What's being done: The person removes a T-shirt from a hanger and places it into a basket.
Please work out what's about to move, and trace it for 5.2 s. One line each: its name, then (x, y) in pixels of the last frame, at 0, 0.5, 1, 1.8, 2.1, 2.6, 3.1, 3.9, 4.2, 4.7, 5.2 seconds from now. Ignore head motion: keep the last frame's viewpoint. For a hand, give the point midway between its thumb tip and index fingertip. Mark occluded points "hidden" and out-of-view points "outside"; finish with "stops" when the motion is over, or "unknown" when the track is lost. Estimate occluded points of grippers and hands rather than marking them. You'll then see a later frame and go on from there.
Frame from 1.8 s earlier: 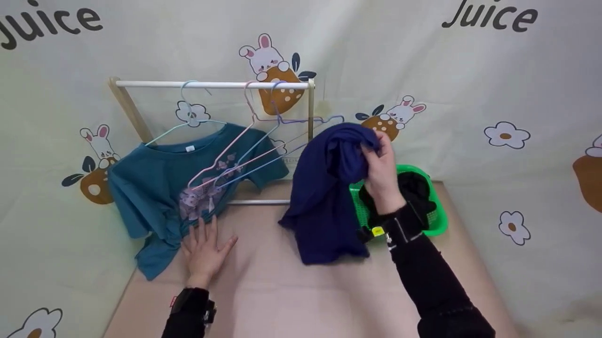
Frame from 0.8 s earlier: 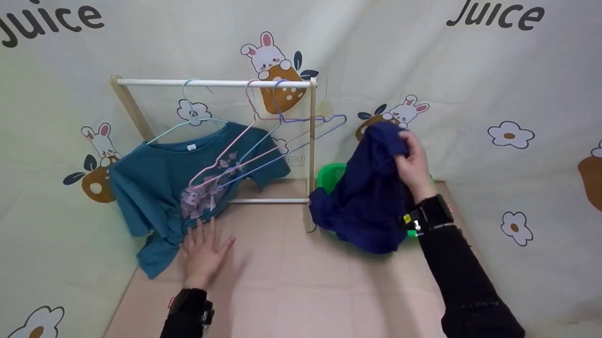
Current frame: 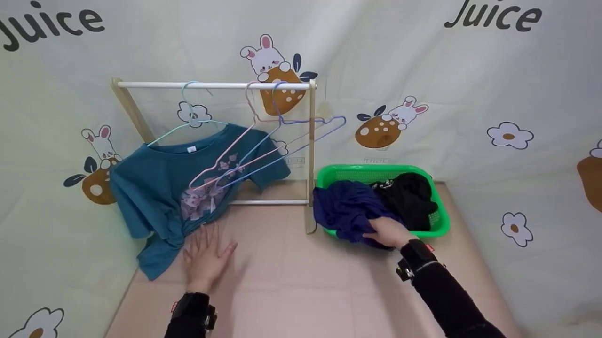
navy blue shirt: (353, 211) (361, 197) (362, 197) (359, 205) stops
teal printed T-shirt: (185, 183) (185, 183) (185, 183) (185, 183) (185, 183) (185, 183) (192, 178) (190, 178) (188, 189) (195, 206) (199, 223)
light blue hanger: (193, 125) (193, 125) (193, 125) (193, 125) (193, 125) (193, 125) (194, 127) (189, 117) (181, 130) (186, 162) (188, 188)
left hand: (222, 236) (220, 236) (220, 235) (184, 185) (179, 158) (186, 131) (190, 131) (180, 116) (176, 131) (179, 165) (180, 194)
right hand: (361, 236) (385, 182) (384, 187) (365, 234) (369, 235) (375, 240) (368, 252) (365, 258) (364, 259) (361, 256) (357, 257)

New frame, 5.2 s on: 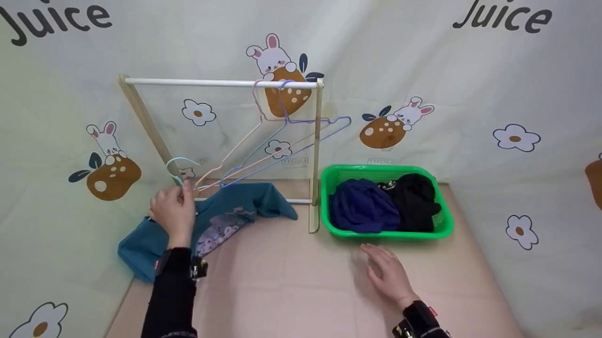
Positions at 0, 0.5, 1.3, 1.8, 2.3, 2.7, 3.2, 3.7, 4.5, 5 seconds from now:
teal printed T-shirt: (203, 223) (211, 230) (255, 246) (269, 250) (269, 248) (276, 244) (278, 246) (283, 253) (276, 252) (272, 251)
light blue hanger: (191, 187) (202, 204) (258, 220) (277, 224) (274, 221) (269, 215) (269, 217) (291, 227) (347, 216) (350, 211)
left hand: (182, 193) (196, 210) (254, 220) (274, 222) (269, 221) (259, 215) (258, 216) (283, 218) (271, 215) (271, 210)
right hand: (360, 258) (352, 252) (324, 239) (324, 244) (342, 243) (364, 240) (360, 242) (348, 241) (406, 233) (409, 230)

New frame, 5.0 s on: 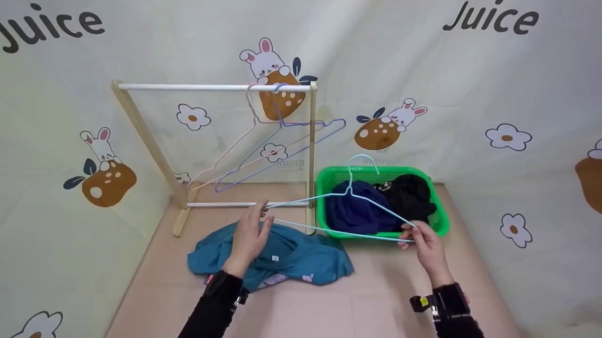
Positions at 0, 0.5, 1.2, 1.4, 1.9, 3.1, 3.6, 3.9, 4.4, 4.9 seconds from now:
light blue hanger: (346, 212) (328, 218) (216, 165) (189, 162) (167, 159) (211, 142) stops
left hand: (268, 213) (260, 218) (163, 213) (142, 218) (125, 223) (141, 178) (156, 198) (178, 210) (212, 224) unknown
right hand: (405, 230) (389, 229) (390, 229) (389, 231) (386, 234) (361, 244) (322, 254) (308, 262) (301, 270) (308, 268)

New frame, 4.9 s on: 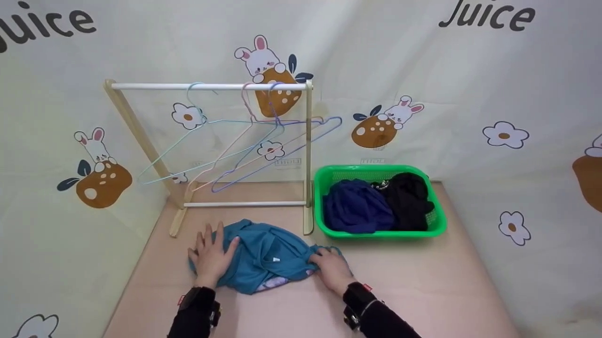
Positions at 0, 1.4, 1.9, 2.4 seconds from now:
teal printed T-shirt: (266, 256) (365, 177) (375, 195) (375, 201)
right hand: (307, 269) (408, 139) (396, 171) (365, 214)

